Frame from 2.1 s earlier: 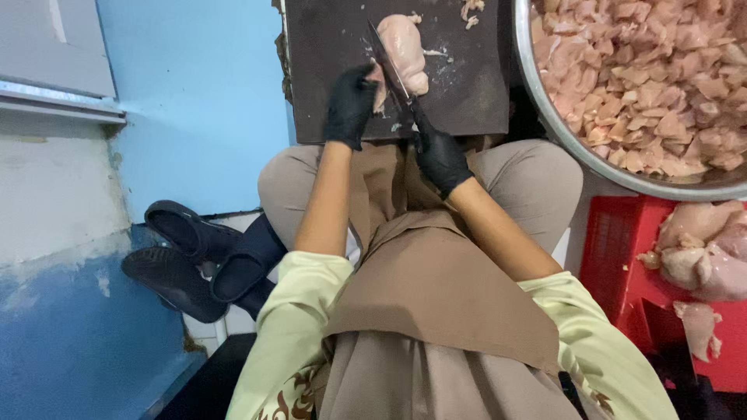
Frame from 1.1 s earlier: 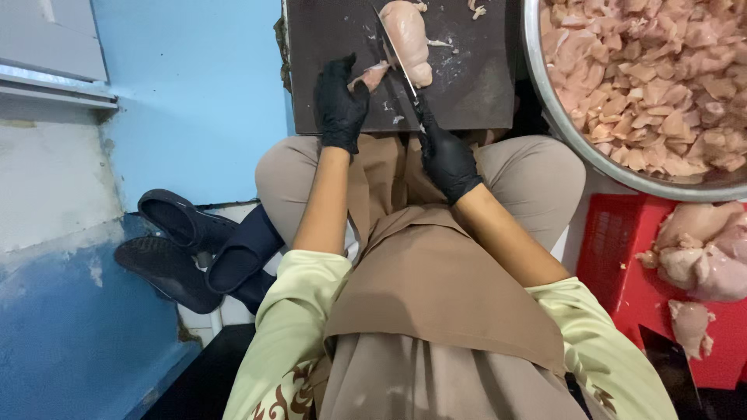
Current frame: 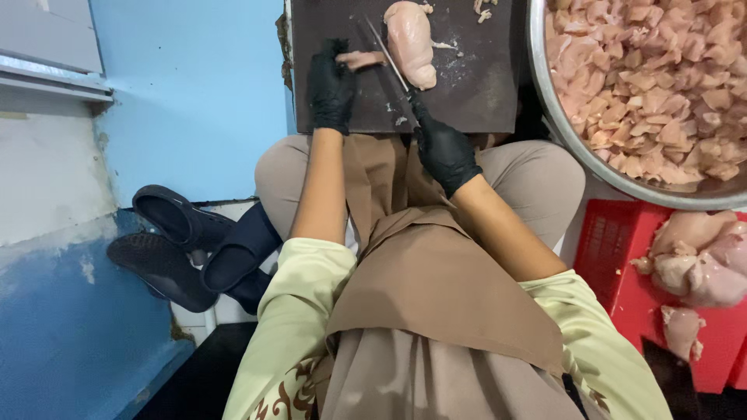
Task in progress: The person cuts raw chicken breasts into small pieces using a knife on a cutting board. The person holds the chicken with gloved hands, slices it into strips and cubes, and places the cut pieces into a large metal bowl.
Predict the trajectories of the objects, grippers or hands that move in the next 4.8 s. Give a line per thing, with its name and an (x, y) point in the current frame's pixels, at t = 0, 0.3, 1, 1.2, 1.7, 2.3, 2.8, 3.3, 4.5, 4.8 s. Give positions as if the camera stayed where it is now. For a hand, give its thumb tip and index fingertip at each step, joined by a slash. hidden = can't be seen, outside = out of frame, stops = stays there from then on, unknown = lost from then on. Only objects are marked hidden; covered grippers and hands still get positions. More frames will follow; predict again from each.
white-handled kitchen knife: (398, 76) (397, 79) (377, 62) (373, 67) (373, 70) (398, 90) (437, 81) (503, 51) (553, 36) (536, 41)
small chicken strip: (362, 58) (367, 63) (358, 62) (356, 63) (355, 66) (359, 59) (345, 64) stops
left hand: (346, 65)/(342, 44) (349, 71)/(356, 53) (355, 62)/(342, 46) (355, 62)/(344, 47) (353, 60)/(350, 55) (356, 65)/(345, 48) (386, 29)/(387, 12) outside (501, 6)/outside outside
right hand: (419, 132)/(415, 93) (420, 134)/(415, 94) (408, 122)/(400, 87) (407, 124)/(395, 90) (403, 127)/(387, 89) (425, 149)/(418, 112) (456, 127)/(455, 89) (496, 96)/(511, 68) (521, 87)/(556, 61) (509, 88)/(547, 57)

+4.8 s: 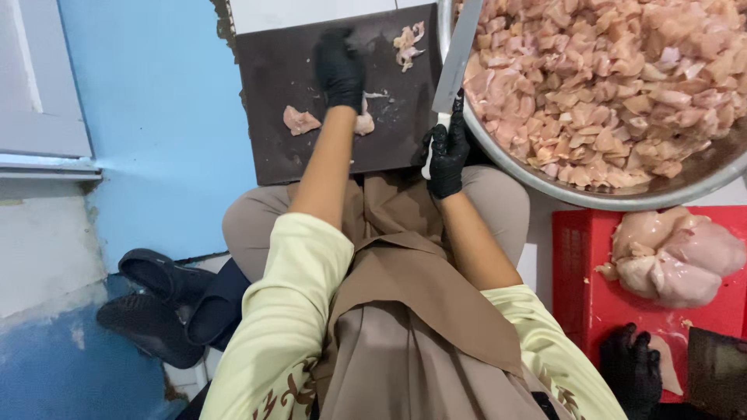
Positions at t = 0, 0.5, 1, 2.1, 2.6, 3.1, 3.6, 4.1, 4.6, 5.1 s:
white-handled kitchen knife: (448, 87) (430, 93) (332, 131) (319, 137) (316, 133) (315, 140) (330, 156) (372, 116) (396, 98) (401, 98)
small chicken strip: (300, 120) (309, 118) (319, 134) (320, 138) (319, 137) (320, 136) (321, 136) (323, 120) (305, 115) hidden
left hand: (350, 52)/(349, 35) (313, 117)/(309, 110) (301, 141)/(296, 132) (314, 143)/(309, 129) (308, 146)/(300, 141) (310, 149)/(302, 140) (311, 146)/(300, 136) (318, 122)/(309, 112) (304, 107)/(305, 107) (385, 45)/(383, 33)
right hand: (435, 128)/(461, 99) (423, 134)/(443, 105) (364, 179)/(352, 150) (359, 189)/(337, 157) (346, 182)/(333, 154) (345, 190)/(335, 158) (362, 206)/(351, 173) (389, 155)/(390, 125) (402, 138)/(410, 111) (407, 139)/(417, 113)

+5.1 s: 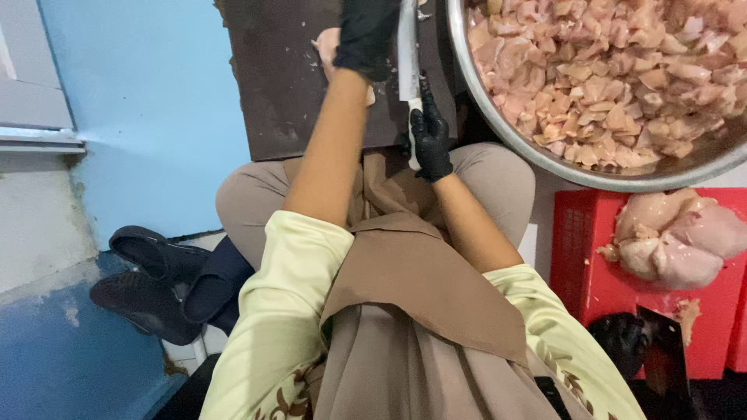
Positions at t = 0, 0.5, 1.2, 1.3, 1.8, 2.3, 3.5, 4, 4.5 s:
white-handled kitchen knife: (409, 70) (416, 70) (404, 80) (405, 78) (404, 79) (394, 87) (311, 102) (362, 151) (325, 119)
raw chicken breast: (330, 50) (347, 54) (323, 89) (322, 92) (317, 86) (317, 97) (309, 85) (317, 94) (309, 87)
left hand: (394, 10)/outside (354, 60)/(340, 37) (323, 81)/(307, 45) (326, 79)/(305, 40) (332, 90)/(322, 73) (289, 73)/(299, 70) (291, 101)/(296, 97) (290, 77)/(299, 78) (325, 93)/(318, 92)
right hand: (413, 115)/(424, 87) (415, 114)/(428, 85) (410, 121)/(417, 86) (409, 122)/(418, 88) (408, 122)/(417, 88) (402, 124)/(405, 93) (344, 154)/(336, 120) (396, 197)/(387, 174) (356, 151)/(342, 135)

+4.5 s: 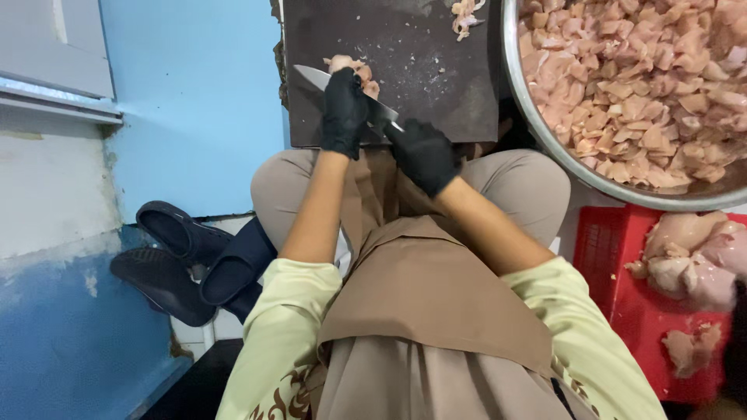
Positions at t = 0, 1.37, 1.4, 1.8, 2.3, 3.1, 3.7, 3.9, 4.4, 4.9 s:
white-handled kitchen knife: (371, 107) (511, 44) (514, 44) (519, 42) (522, 43) (513, 51) (513, 54) (512, 53) (504, 58) (398, 97)
raw chicken breast: (356, 77) (360, 75) (360, 75) (360, 75) (362, 84) (366, 99) (393, 69) (400, 67) (401, 75) (402, 76)
left hand: (370, 84)/(364, 83) (456, 17)/(453, 18) (455, 17)/(453, 17) outside (452, 8)/outside (369, 77)/(362, 63) (377, 71)/(360, 36) (396, 67)/(398, 53) (377, 76)/(375, 70) (374, 75)/(361, 71)
right hand: (398, 142)/(386, 124) (495, 85)/(506, 70) (497, 83)/(507, 70) (503, 76)/(516, 61) (506, 75)/(519, 62) (496, 79)/(512, 62) (496, 79)/(512, 63) (496, 80)/(512, 63) (489, 86)/(501, 67) (419, 148)/(416, 114)

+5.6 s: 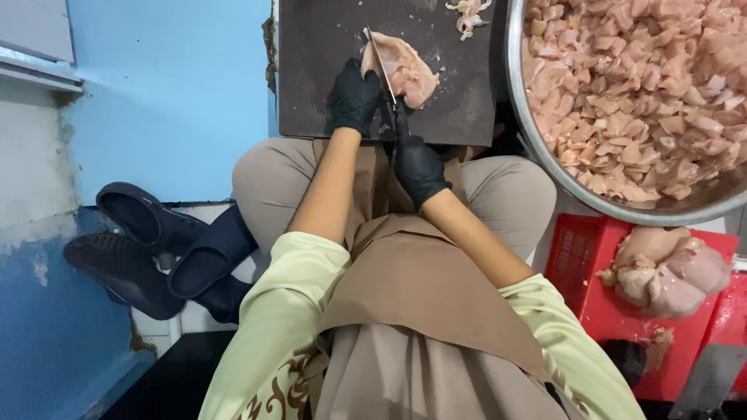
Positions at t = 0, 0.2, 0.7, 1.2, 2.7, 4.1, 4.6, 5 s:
white-handled kitchen knife: (389, 87) (380, 63) (387, 67) (389, 83) (361, 83) (353, 82) (378, 104) (466, 63)
small chicken strip: hidden hidden hidden hidden (365, 85) (358, 87) (365, 82) (388, 81)
left hand: (373, 71)/(362, 70) (373, 71)/(362, 68) (373, 74)/(363, 72) (370, 91)/(370, 97) (363, 108)/(362, 94) (352, 99)/(347, 85) (345, 100)/(339, 91) (398, 94)/(381, 63)
right hand: (396, 149)/(403, 109) (386, 120)/(389, 78) (395, 125)/(396, 83) (400, 138)/(398, 94) (389, 128)/(375, 95) (377, 136)/(367, 93) (394, 156)/(392, 121) (462, 98)/(479, 60)

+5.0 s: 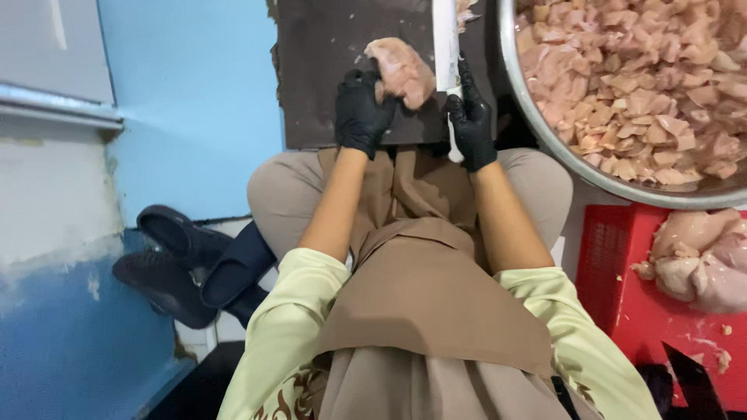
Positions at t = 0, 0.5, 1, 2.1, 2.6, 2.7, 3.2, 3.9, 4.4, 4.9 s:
white-handled kitchen knife: (447, 64) (461, 54) (486, 50) (444, 59) (374, 101) (376, 102) (368, 86) (375, 95) (368, 87) (353, 110)
raw chicken breast: (403, 70) (403, 70) (410, 74) (401, 73) (386, 81) stops
small chicken strip: (378, 89) (375, 60) hidden hidden hidden hidden hidden hidden hidden hidden
thin chicken trimming: hidden hidden hidden hidden hidden hidden hidden (361, 116) (346, 95) (351, 96)
left hand: (388, 100)/(369, 72) (390, 46)/(388, 25) (442, 96)/(416, 62) (387, 78)/(386, 74) (365, 102)/(363, 92) (365, 104)/(364, 94) (364, 104)/(360, 93) (355, 112)/(351, 104) (338, 106)/(332, 95) (340, 115)/(337, 102)
right hand: (447, 98)/(460, 60) (458, 91)/(475, 58) (480, 84)/(506, 51) (446, 109)/(456, 75) (394, 163)/(391, 123) (397, 164)/(393, 123) (391, 139)/(382, 104) (398, 146)/(384, 105) (391, 154)/(387, 114) (383, 161)/(373, 129)

